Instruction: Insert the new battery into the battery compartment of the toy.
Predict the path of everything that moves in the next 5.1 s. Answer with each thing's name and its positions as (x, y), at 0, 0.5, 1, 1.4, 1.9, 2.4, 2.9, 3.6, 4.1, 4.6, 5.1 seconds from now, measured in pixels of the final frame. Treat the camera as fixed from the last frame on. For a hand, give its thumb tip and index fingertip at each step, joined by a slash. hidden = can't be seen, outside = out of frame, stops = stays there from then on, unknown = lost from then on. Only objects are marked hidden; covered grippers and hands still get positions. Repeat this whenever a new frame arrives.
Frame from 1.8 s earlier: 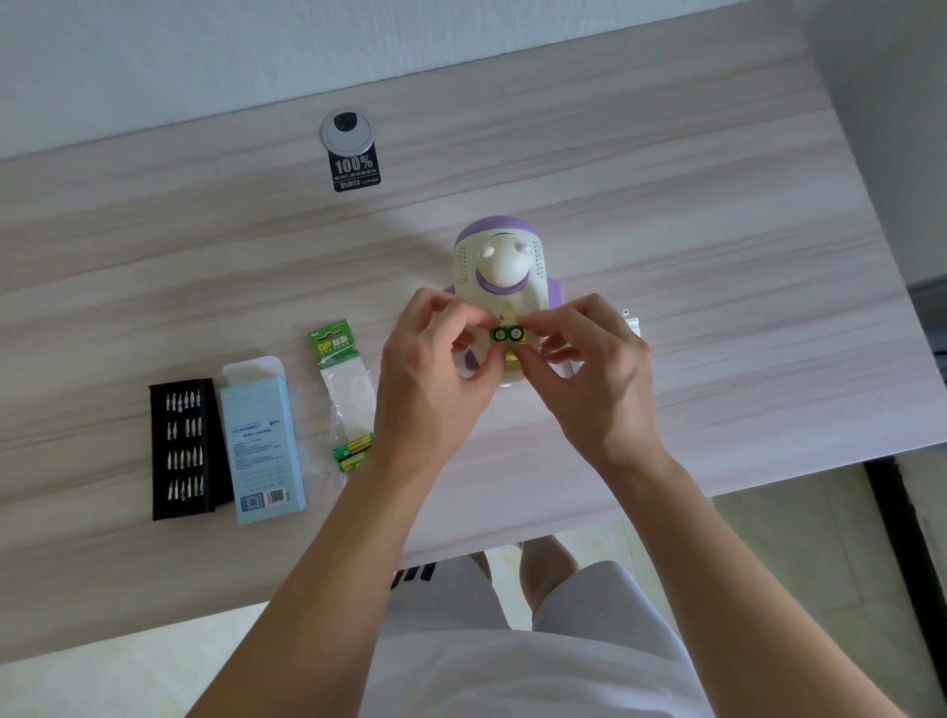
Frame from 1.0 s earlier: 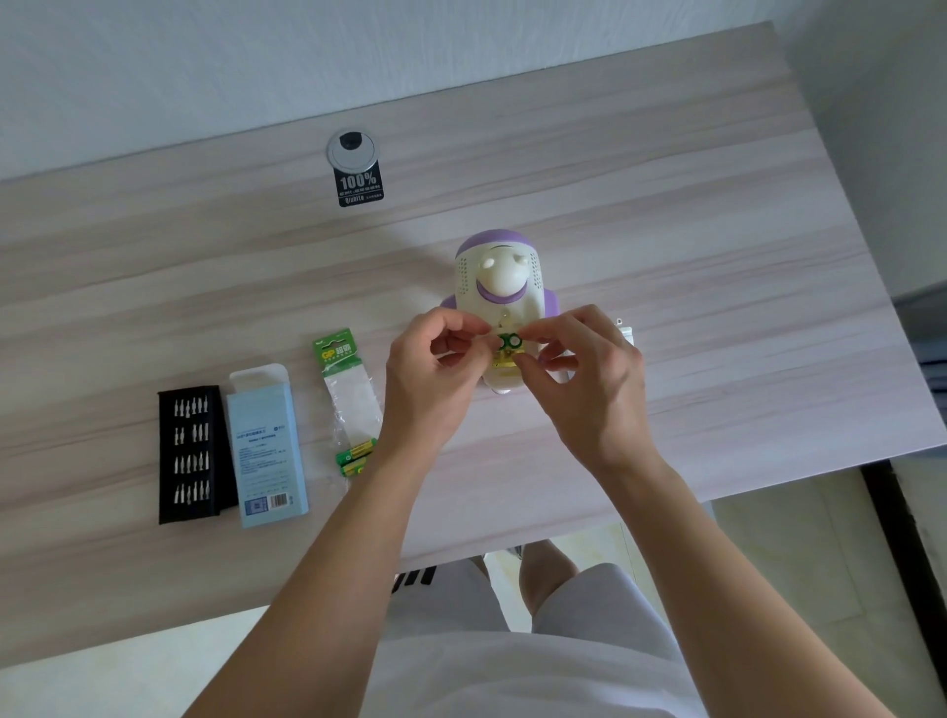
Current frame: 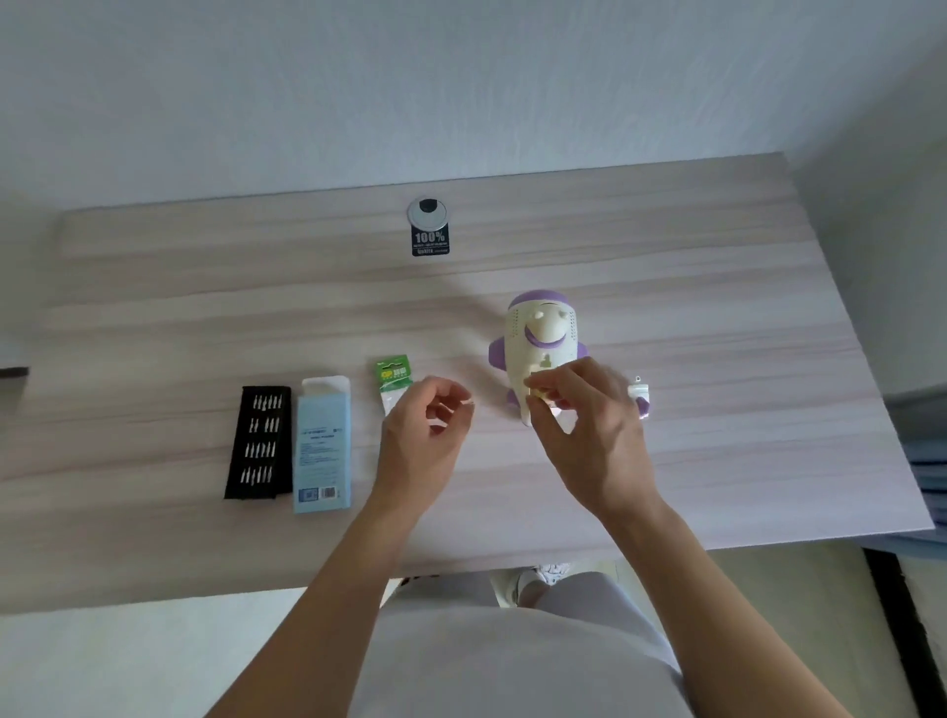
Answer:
green AA battery: (401, 469) (401, 469) (399, 470) (397, 469) (371, 427) (496, 426) (515, 409) (527, 390) (531, 378) (532, 380) (543, 389)
green AA battery: (399, 459) (399, 459) (403, 456) (403, 449) (404, 419) (546, 421) (588, 414) (581, 402) (579, 383) (570, 392) (560, 396)
left hand: (464, 408)/(468, 404) (360, 481)/(357, 474) (392, 487)/(384, 473) (385, 484)/(381, 470) (364, 423)/(372, 403) (490, 410)/(499, 400) (527, 407)/(528, 403) (532, 407)/(526, 387) (530, 389)/(526, 352) (532, 391)/(528, 373) (541, 397)/(535, 380)
right hand: (538, 398)/(532, 387) (428, 467)/(423, 456) (408, 454)/(408, 450) (405, 447)/(406, 440) (419, 430)/(416, 421) (554, 413)/(544, 388) (588, 418)/(589, 387) (577, 405)/(583, 370) (579, 390)/(584, 367) (569, 402)/(579, 381) (557, 404)/(568, 391)

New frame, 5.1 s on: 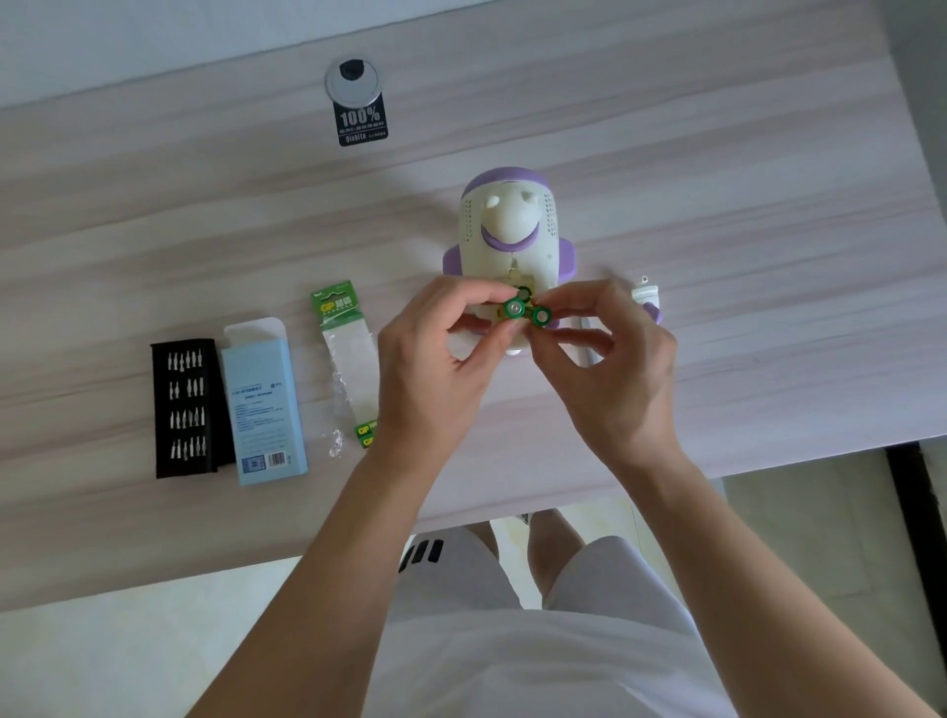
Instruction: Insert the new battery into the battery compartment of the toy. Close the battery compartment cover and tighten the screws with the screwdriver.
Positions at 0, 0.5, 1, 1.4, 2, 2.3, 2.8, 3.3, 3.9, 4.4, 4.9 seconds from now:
white and purple battery cover: (647, 302) (647, 302) (647, 302) (647, 302) (647, 302) (647, 302) (647, 302) (647, 302) (636, 305) (652, 278) (574, 288)
left hand: (511, 320)/(501, 298) (513, 327)/(503, 303) (506, 329)/(502, 304) (504, 337)/(501, 315) (502, 329)/(494, 312) (501, 321)/(490, 308) (529, 318)/(488, 314) (518, 313)/(485, 320) (506, 291)/(482, 308) (461, 291)/(457, 299) (504, 340)/(497, 258)
right hand: (534, 327)/(547, 308) (535, 331)/(548, 312) (537, 330)/(550, 311) (541, 333)/(555, 314) (536, 323)/(542, 305) (539, 328)/(548, 294) (576, 337)/(568, 319) (672, 341)/(668, 332) (642, 310)/(651, 323) (664, 279)/(678, 296) (576, 294)/(583, 306)

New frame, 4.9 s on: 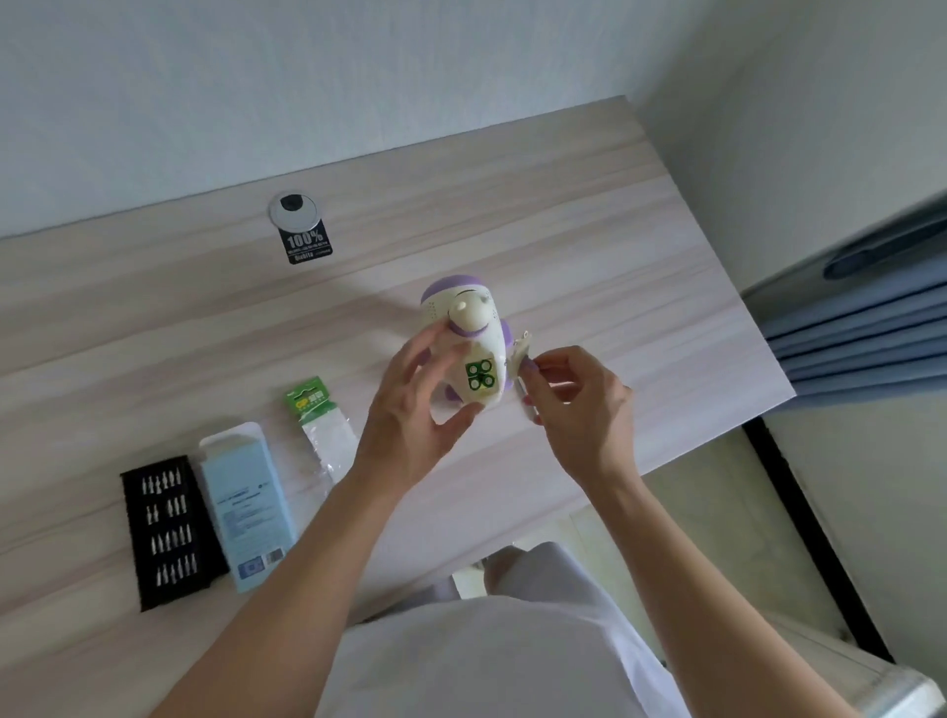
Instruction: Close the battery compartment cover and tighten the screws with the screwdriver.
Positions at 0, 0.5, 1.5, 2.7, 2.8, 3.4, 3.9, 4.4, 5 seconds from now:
white and purple battery cover: (521, 358) (484, 372) stops
left hand: (476, 404)/(461, 345) (484, 395)/(471, 344) (482, 389)/(466, 348) (474, 384)/(464, 338) (460, 363)/(433, 312) (481, 359)/(454, 284) (477, 357)/(449, 277) (479, 358)/(443, 283) (475, 372)/(438, 281)
right hand: (526, 364)/(532, 371) (500, 376)/(506, 382) (488, 385)/(484, 390) (492, 383)/(499, 401) (493, 384)/(498, 401) (484, 383)/(493, 395) (484, 351)/(493, 315) stops

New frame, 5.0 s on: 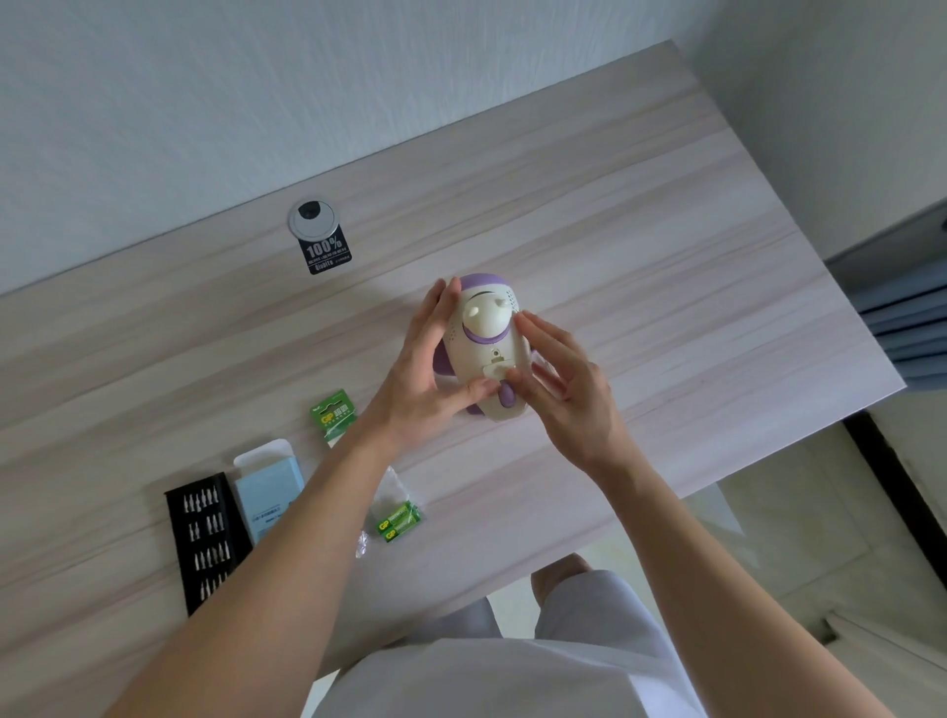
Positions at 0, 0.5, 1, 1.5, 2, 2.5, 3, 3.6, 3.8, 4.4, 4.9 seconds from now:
silver precision screwdriver: hidden hidden hidden (567, 402) (567, 402) (567, 402) (558, 396) (555, 395) (556, 393) (593, 361) (616, 330)
tiny metal screw: hidden hidden hidden hidden (432, 423) (432, 423) (432, 423) (433, 415) (434, 414) (416, 371) (445, 379)
left hand: (495, 385)/(451, 286) (497, 371)/(454, 291) (505, 365)/(453, 290) (485, 384)/(433, 340) (451, 497)/(412, 469) (415, 468)/(409, 464) (430, 432)/(422, 432) (431, 419)/(424, 420) (429, 418)/(423, 420) (412, 380)/(413, 378) (436, 396)/(439, 389)
right hand: (507, 368)/(514, 320) (513, 363)/(513, 321) (517, 357)/(513, 316) (539, 346)/(530, 312) (605, 370)/(590, 353) (572, 407)/(566, 396) (542, 395)/(567, 401) (545, 394)/(565, 400) (549, 393)/(565, 400) (602, 363)/(602, 356) (629, 340)/(595, 336)

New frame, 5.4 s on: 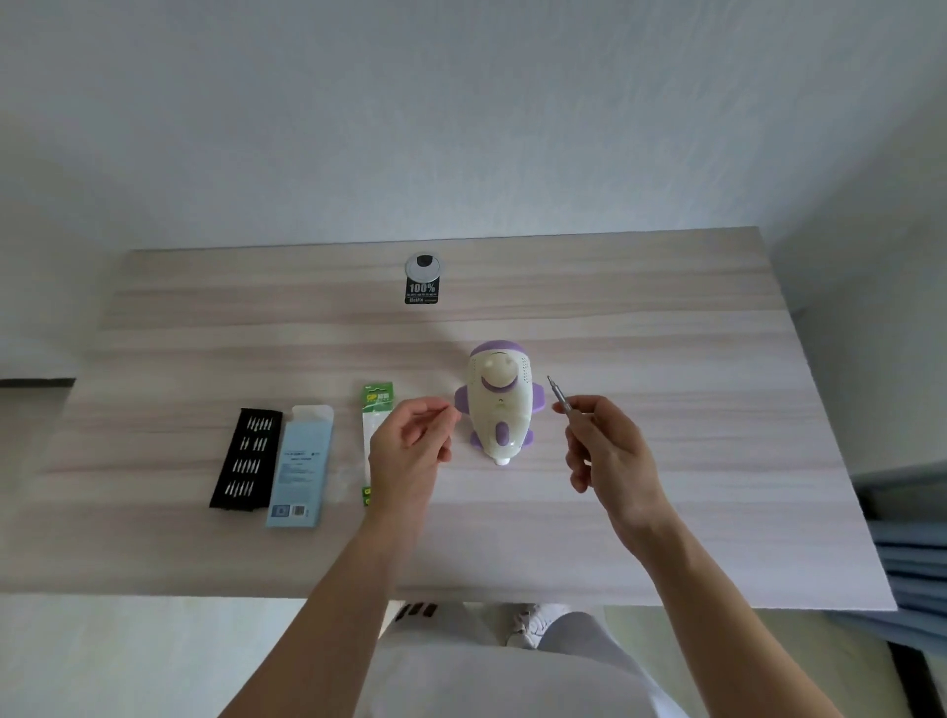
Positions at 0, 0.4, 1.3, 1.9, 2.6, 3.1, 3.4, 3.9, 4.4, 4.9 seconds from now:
silver precision screwdriver: (570, 409) (558, 380) (539, 381) (536, 381) (535, 381) (533, 381) (535, 380) (537, 380) (540, 379) (547, 385)
tiny metal screw: (454, 407) (479, 403) (499, 397) stops
left hand: (453, 414)/(448, 410) (472, 410)/(472, 408) (492, 404)/(493, 397) (498, 405)/(499, 397) (496, 405)/(497, 399) (492, 407)/(491, 402) (497, 410)/(474, 402) (501, 410)/(483, 404) (507, 404)/(483, 411) (495, 409)/(485, 407)
right hand: (576, 419)/(555, 417) (565, 389)/(550, 388) (547, 389)/(535, 385) (543, 388)/(531, 385) (541, 389)/(531, 386) (539, 389)/(527, 386) (540, 388)/(531, 385) (542, 388)/(532, 384) (543, 386)/(536, 384) (551, 393)/(545, 382)

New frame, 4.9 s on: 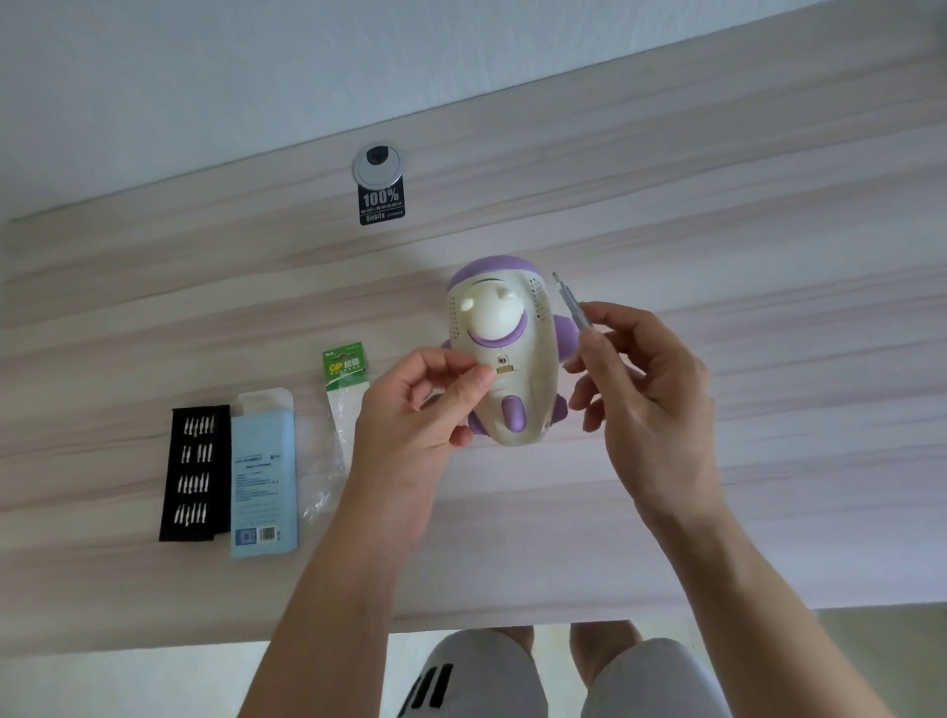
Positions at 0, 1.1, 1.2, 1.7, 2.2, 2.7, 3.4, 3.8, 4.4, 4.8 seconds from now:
silver precision screwdriver: (582, 321) (570, 406) (570, 404) (565, 405) (565, 402) (557, 395) (528, 370) (522, 349) (514, 350) (511, 343)
tiny metal screw: (502, 358) (502, 358) (502, 358) (502, 358) (503, 361) (497, 362) (480, 361) stops
left hand: (498, 377)/(480, 374) (509, 388)/(488, 281) stops
right hand: (590, 333)/(578, 317) (557, 382)/(551, 400) (558, 382)/(553, 400) (554, 380)/(546, 400) (554, 380)/(545, 397) (547, 377)/(537, 395) (520, 367)/(507, 378) (515, 348)/(513, 358) (483, 351)/(514, 359) (483, 345)/(509, 344)

